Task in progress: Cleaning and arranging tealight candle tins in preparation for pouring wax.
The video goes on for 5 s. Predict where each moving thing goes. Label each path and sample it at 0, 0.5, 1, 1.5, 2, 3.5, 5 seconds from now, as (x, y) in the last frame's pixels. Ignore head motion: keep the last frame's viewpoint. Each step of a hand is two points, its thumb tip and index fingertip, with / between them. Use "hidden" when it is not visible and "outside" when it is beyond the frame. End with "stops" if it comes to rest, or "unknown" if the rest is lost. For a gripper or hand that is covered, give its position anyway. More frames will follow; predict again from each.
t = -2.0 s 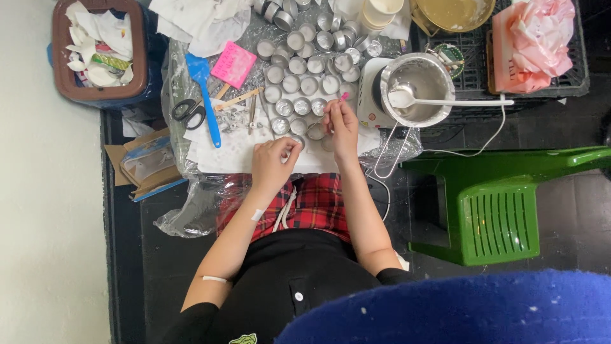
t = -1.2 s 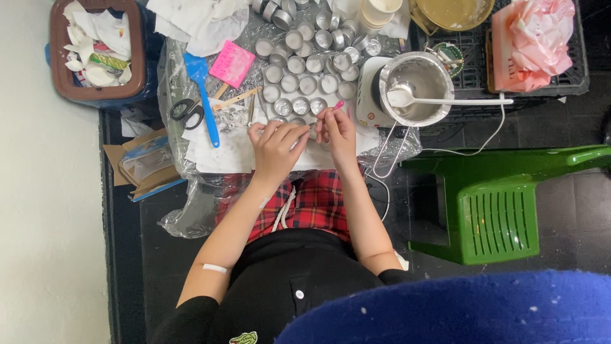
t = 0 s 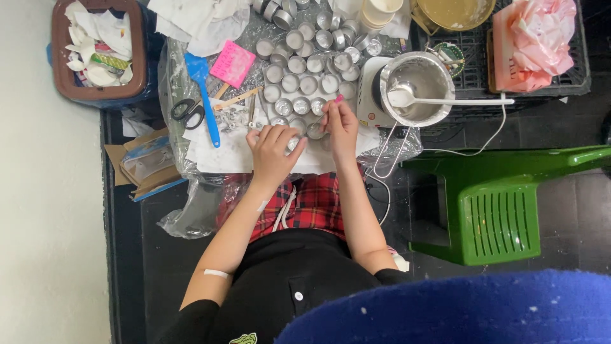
small pink-tipped tool: (337, 100) (325, 100) (322, 103) (314, 112) (311, 114) (248, 100) (248, 100)
left hand: (304, 139)/(296, 140) (304, 133)/(303, 133) (256, 125)/(257, 122) (293, 139)/(292, 136) (297, 145)/(294, 143) (254, 144)/(251, 144) (287, 143)/(272, 123)
right hand: (335, 103)/(325, 110) (323, 104)/(316, 112) (319, 107)/(311, 114) (302, 127)/(302, 122) (302, 139)/(296, 129) (319, 131)/(321, 119) (320, 135)/(318, 126)

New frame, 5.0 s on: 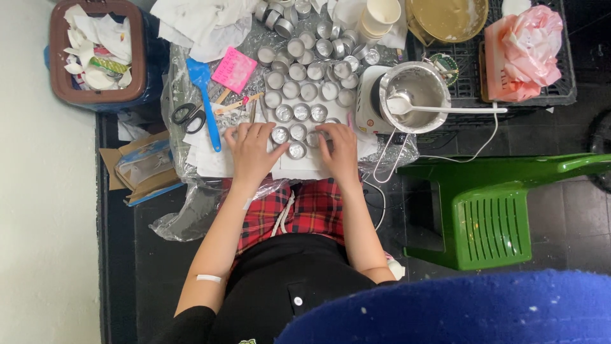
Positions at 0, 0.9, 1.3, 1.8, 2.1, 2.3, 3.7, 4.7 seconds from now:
white paper tissue: hidden outside outside outside outside (302, 5) (273, 158) (336, 172)
left hand: (287, 145)/(273, 125) (287, 64)/(290, 58) (297, 64)/(298, 55) (292, 65)/(294, 56) (288, 58)/(279, 27) (278, 67)/(274, 26) (257, 146)/(255, 132) (283, 151)/(273, 128)
right hand: (320, 138)/(318, 129) (333, 21)/(341, 10) (332, 23)/(334, 34) (335, 9)/(336, 14) outside (274, 76)/(273, 61) (297, 156)/(302, 154) (347, 148)/(351, 133)

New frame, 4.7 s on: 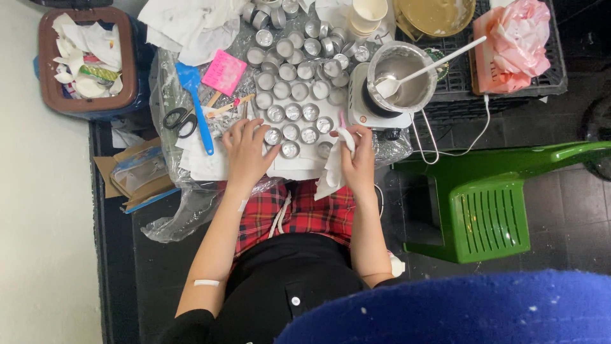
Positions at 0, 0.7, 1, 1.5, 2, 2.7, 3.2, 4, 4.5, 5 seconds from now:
white paper tissue: (333, 167) (299, 174) (299, 172) (301, 170) (306, 173) (302, 181) (307, 178) (324, 173) (318, 170) (319, 169)
aluminium tealight tin: (272, 137) (285, 145) (287, 146) (286, 141) (291, 143) (290, 146) (288, 141) (280, 138) (275, 135) hidden
aluminium tealight tin: (275, 114) (275, 114) (275, 114) (275, 114) (275, 114) (275, 114) (275, 114) (277, 114) (269, 114) (293, 134)
left hand: (279, 149)/(268, 125) (285, 156)/(287, 133) (287, 156)/(292, 133) (285, 149)/(287, 127) (293, 155)/(291, 128) (291, 158)/(288, 133) (282, 150)/(286, 133) (281, 130)/(279, 120) (267, 126)/(267, 122) (282, 138)/(284, 136)
right hand: (344, 143)/(346, 127) (298, 146)/(297, 134) (300, 151)/(298, 134) (303, 149)/(301, 136) (312, 140)/(325, 122) (296, 156)/(295, 150) (305, 153)/(304, 150) (328, 137)/(333, 123) (321, 139)/(323, 125) (312, 128)/(309, 116)

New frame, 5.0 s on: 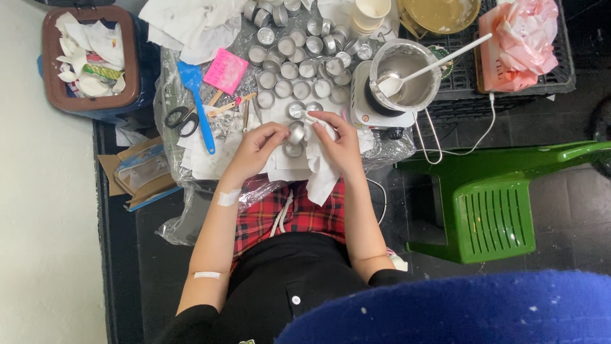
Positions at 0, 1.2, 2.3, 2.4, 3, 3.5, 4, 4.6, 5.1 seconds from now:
white paper tissue: (321, 168) (305, 171) (298, 175) (299, 175) (301, 167) (298, 173) (297, 175) (321, 169) (322, 170)
aluminium tealight tin: (295, 132) (286, 132) (292, 126) (290, 125) (290, 126) (285, 124) (288, 128) (279, 121) (272, 115)
left hand: (283, 136)/(286, 135) (287, 136)/(285, 120) (296, 140)/(286, 120) (294, 138)/(282, 121) (293, 139)/(282, 119) (287, 139)/(278, 114) (291, 144)/(286, 120) (285, 124)/(282, 99) (291, 144)/(291, 138)
right hand: (313, 127)/(311, 114) (302, 129)/(299, 119) (300, 133)/(299, 119) (300, 134)/(296, 120) (310, 134)/(306, 123) (303, 143)/(299, 125) (303, 135)/(301, 126) (331, 126)/(331, 117) (328, 127)/(328, 119)

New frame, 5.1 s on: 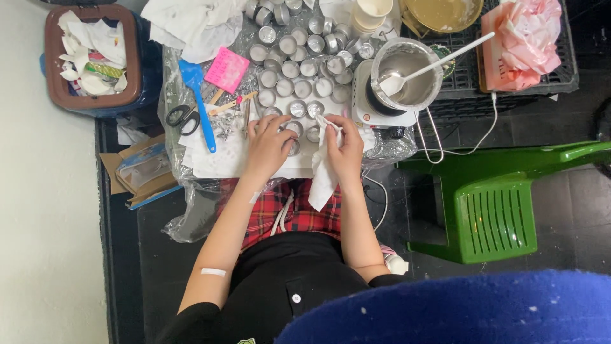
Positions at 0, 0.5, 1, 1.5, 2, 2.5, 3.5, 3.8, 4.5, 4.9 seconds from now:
white paper tissue: (323, 170) (321, 173) (312, 180) (305, 180) (308, 185) (311, 178) (308, 182) (308, 181) (324, 181) (332, 173)
aluminium tealight tin: (291, 146) (288, 146) (298, 140) (284, 128) (285, 129) (294, 131) (300, 142) (297, 140) (304, 151) (288, 144)
left hand: (292, 143)/(292, 138) (295, 157)/(288, 149) (292, 153)/(290, 145) (283, 143)/(274, 114) (290, 143)/(279, 117) (291, 148)/(291, 119) (300, 155)/(293, 131) (300, 154)/(292, 130) (304, 163)/(295, 124) (292, 155)/(288, 131)
right hand: (329, 127)/(329, 119) (323, 129)/(324, 121) (308, 138)/(306, 129) (299, 142)/(296, 135) (298, 144)/(297, 140) (301, 142)/(302, 139) (309, 138)/(310, 131) (307, 148)/(305, 141) (315, 144)/(312, 141) (336, 136)/(332, 136)

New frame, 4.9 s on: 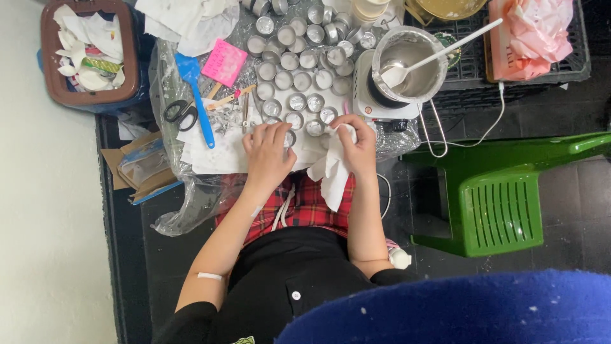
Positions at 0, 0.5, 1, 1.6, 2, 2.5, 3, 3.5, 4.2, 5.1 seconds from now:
white paper tissue: (332, 168) (332, 168) (311, 166) (301, 168) (309, 171) (322, 172) (378, 138) (304, 165) (297, 168) (307, 181)
aluminium tealight tin: (294, 120) (299, 121) (301, 122) (301, 128) (300, 130) (302, 134) (299, 132) (292, 128) (288, 129) (294, 131)
left hand: (292, 150)/(287, 125) (305, 131)/(294, 119) (290, 127)/(286, 105) (291, 131)/(301, 117) (283, 128)/(303, 123) (289, 134)/(305, 131) (282, 124)/(308, 121) (278, 128)/(301, 120) (293, 135)/(291, 116) (303, 140)/(291, 117)
right hand: (336, 130)/(332, 130) (342, 120)/(339, 117) (319, 126)/(321, 118) (313, 127)/(313, 119) (317, 127)/(318, 119) (318, 127)/(320, 121) (413, 80)/(415, 79) (316, 126)/(317, 116) (302, 136)/(296, 127) (309, 136)/(299, 133)

